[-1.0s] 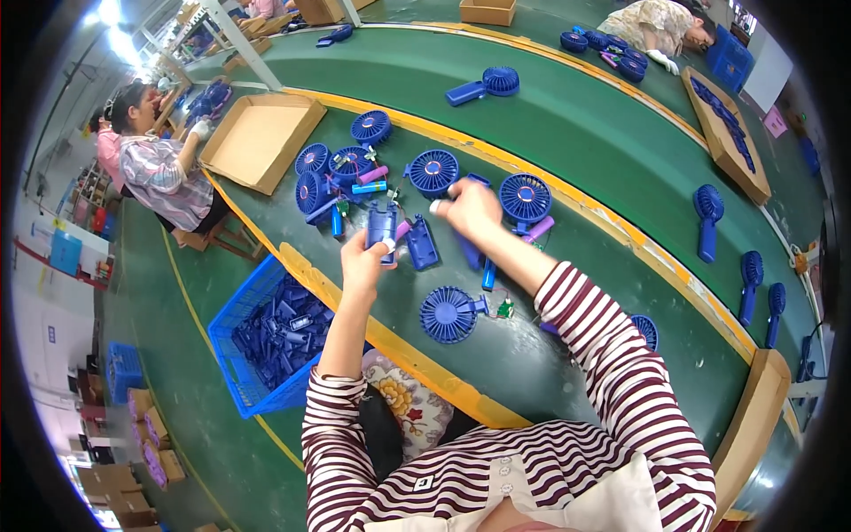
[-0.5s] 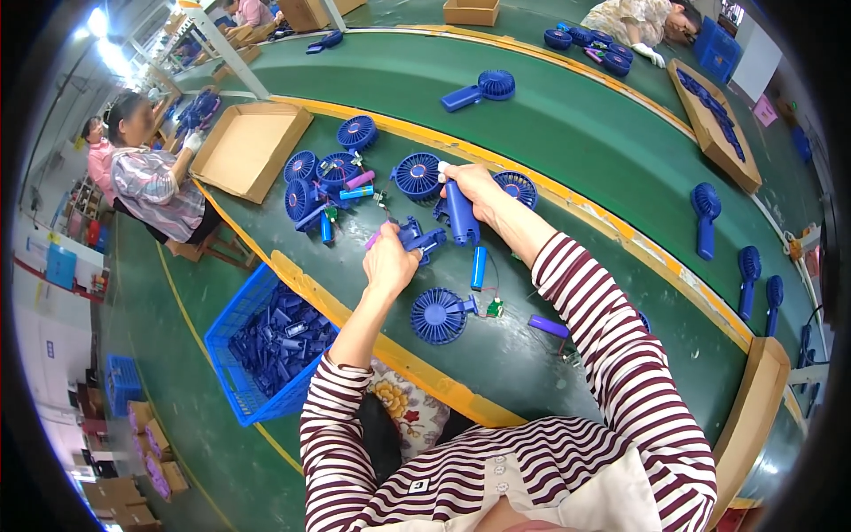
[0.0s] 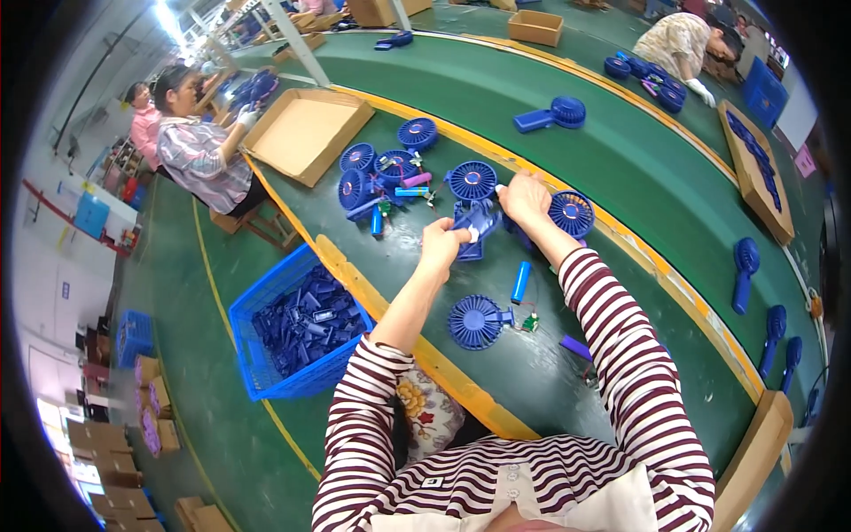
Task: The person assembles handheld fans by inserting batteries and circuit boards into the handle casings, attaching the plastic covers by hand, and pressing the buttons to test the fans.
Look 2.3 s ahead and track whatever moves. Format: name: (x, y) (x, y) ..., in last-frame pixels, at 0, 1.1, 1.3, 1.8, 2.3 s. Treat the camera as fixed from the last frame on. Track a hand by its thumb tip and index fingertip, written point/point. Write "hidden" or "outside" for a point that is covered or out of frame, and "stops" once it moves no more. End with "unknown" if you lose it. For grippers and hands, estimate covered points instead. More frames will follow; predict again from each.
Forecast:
bunch of blue plastic handle casings: (473, 223) (489, 216) (469, 230) (310, 301) hidden
left hand: (467, 236)/(455, 226) (484, 219)/(496, 210) (462, 233)/(479, 217) (291, 308)/(313, 285) (254, 290)/(248, 291)
right hand: (497, 191)/(523, 178) (485, 182)/(482, 190) (462, 193)/(467, 200) (509, 162)/(498, 173) (620, 191)/(606, 199)

